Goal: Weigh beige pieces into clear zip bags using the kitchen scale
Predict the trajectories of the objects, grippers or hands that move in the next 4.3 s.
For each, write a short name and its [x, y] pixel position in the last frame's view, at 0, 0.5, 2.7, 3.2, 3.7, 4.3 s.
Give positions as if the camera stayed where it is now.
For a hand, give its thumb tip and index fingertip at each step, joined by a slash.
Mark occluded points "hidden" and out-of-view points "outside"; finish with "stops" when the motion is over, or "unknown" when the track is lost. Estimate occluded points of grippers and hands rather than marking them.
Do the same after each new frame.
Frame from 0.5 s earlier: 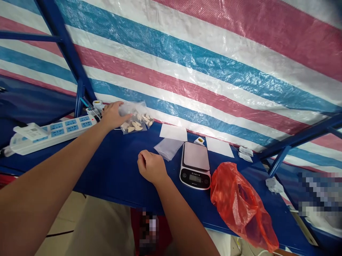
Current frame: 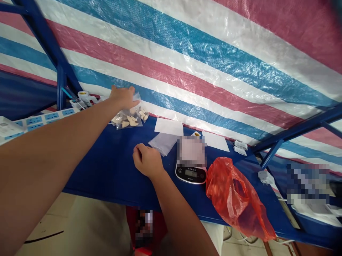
red plastic bag: [236, 198] [236, 198] [236, 198] [229, 180] [227, 198] [221, 193]
clear zip bag: [127, 116] [132, 113] hidden hidden [300, 218] [256, 192]
clear zip bag: [129, 117] [139, 114] hidden hidden [317, 232] [262, 196]
left hand: [141, 101]/[134, 94] [160, 90]/[155, 89] [271, 186]/[257, 156] [232, 214]/[246, 197] [231, 182]/[218, 183] [239, 180]/[231, 182]
right hand: [135, 150]/[134, 154] [171, 144]/[179, 138] unknown

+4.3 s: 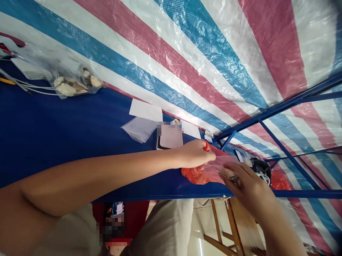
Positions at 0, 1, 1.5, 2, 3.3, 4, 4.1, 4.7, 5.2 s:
red plastic bag: [202, 173] [209, 169] [208, 176] [213, 177] stops
clear zip bag: [222, 169] [219, 159] [222, 163] [229, 171] [78, 121] [73, 127] stops
clear zip bag: [224, 171] [221, 162] hidden hidden [187, 179] [179, 190] [176, 188] [149, 183] [145, 183]
left hand: [216, 160]/[209, 162] [213, 150]/[208, 152] [214, 157]/[208, 155] [206, 146]/[197, 137] [69, 129]/[45, 117] [166, 182]/[161, 167] [167, 179]/[162, 178] [147, 164]/[145, 170] [141, 162]/[138, 168]
right hand: [225, 174]/[223, 166] [229, 155]/[226, 152] unknown

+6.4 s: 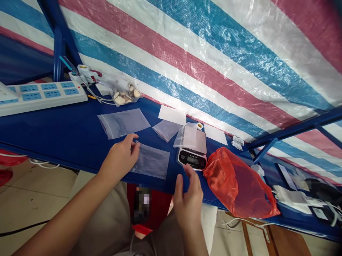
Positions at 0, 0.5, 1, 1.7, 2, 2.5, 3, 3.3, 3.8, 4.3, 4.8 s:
stack of empty clear zip bags: [166, 130] [166, 130] [166, 130] [166, 130] [164, 126] [175, 121] [178, 124] [175, 125] [172, 125] [149, 125] [146, 129]
clear zip bag: [150, 161] [147, 153] [150, 155] [108, 116] [111, 116] [128, 102] [120, 107] [111, 128] [121, 121] hidden hidden
small clear zip bag: [185, 136] [184, 136] [162, 139] [117, 117] [119, 117] hidden hidden hidden hidden hidden hidden
left hand: [140, 144]/[138, 137] [136, 140]/[131, 135] [156, 161]/[161, 139] [85, 105]/[96, 108] [90, 103]/[100, 107] [111, 84]/[123, 86] [108, 107]/[110, 109] [90, 114]/[91, 121] [113, 115]/[103, 108] [127, 112]/[120, 112] [136, 124]/[131, 116]
right hand: [182, 177]/[186, 165] [188, 140]/[191, 135] [162, 138]/[163, 134] [176, 132]/[177, 130] [161, 133]/[162, 132] [176, 125]/[174, 128] [180, 127]/[178, 130] [177, 129]/[175, 132] [176, 128]/[174, 131] [130, 122]/[132, 117] [168, 120]/[174, 117]

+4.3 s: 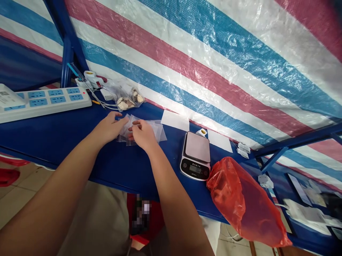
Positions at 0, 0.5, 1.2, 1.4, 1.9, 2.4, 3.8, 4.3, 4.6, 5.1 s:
stack of empty clear zip bags: [152, 131] [148, 135] [143, 126] [144, 126] [144, 126] [145, 126] [146, 127] [150, 129] [155, 129] [169, 135]
left hand: [130, 118]/[123, 117] [138, 130]/[133, 121] [136, 127]/[130, 114] [134, 132]/[134, 115] [131, 130]/[129, 116] [133, 130]/[130, 114] [132, 126]/[131, 120] [140, 132]/[128, 122] [142, 130]/[137, 129] [158, 132]/[157, 133]
right hand: [132, 128]/[134, 124] [171, 127]/[176, 124] [156, 133]/[159, 124] [155, 135]/[159, 123] [158, 133]/[160, 124] [157, 134]/[164, 121] [158, 132]/[160, 126] [167, 129]/[173, 126] [172, 128]/[178, 125] [223, 192]/[226, 188]

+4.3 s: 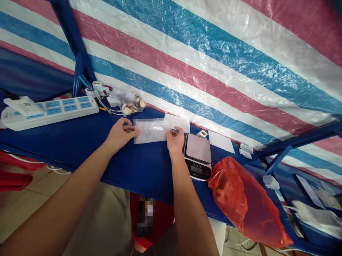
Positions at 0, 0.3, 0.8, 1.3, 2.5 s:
stack of empty clear zip bags: [152, 131] [156, 131] [168, 135] [167, 137] [171, 138]
left hand: [143, 134]/[131, 125] [145, 132]/[140, 131] [159, 134]/[158, 135] [157, 137]/[157, 138] [160, 134]/[158, 132]
right hand: [167, 131]/[174, 128] [173, 130]/[178, 126] [222, 189]/[225, 185] [218, 214]/[217, 210] [213, 208]/[212, 205]

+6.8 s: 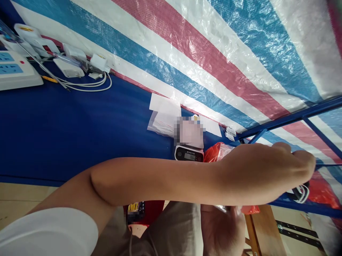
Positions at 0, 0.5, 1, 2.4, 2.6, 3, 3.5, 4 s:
red plastic bag: [214, 153] [214, 153] [214, 153] [214, 153] [214, 153] [232, 190] [226, 165] [231, 160]
bunch of clear zip bags with beige pieces: [227, 206] [241, 204] [247, 206] [253, 201] [261, 198] [291, 215] [281, 203] [290, 209]
left hand: [273, 169]/[287, 175] [283, 199]/[262, 170] [301, 215]/[260, 187] [295, 186]/[283, 185] [295, 167]/[279, 164] [255, 185]/[249, 175] [238, 205]/[236, 190] [235, 189]/[239, 182]
right hand: [238, 200]/[233, 180] [256, 211]/[252, 189] [257, 208]/[250, 190] [258, 206]/[253, 191] [267, 214]/[261, 203] [294, 236]/[285, 218] [280, 216]/[277, 200] [277, 214]/[299, 212]

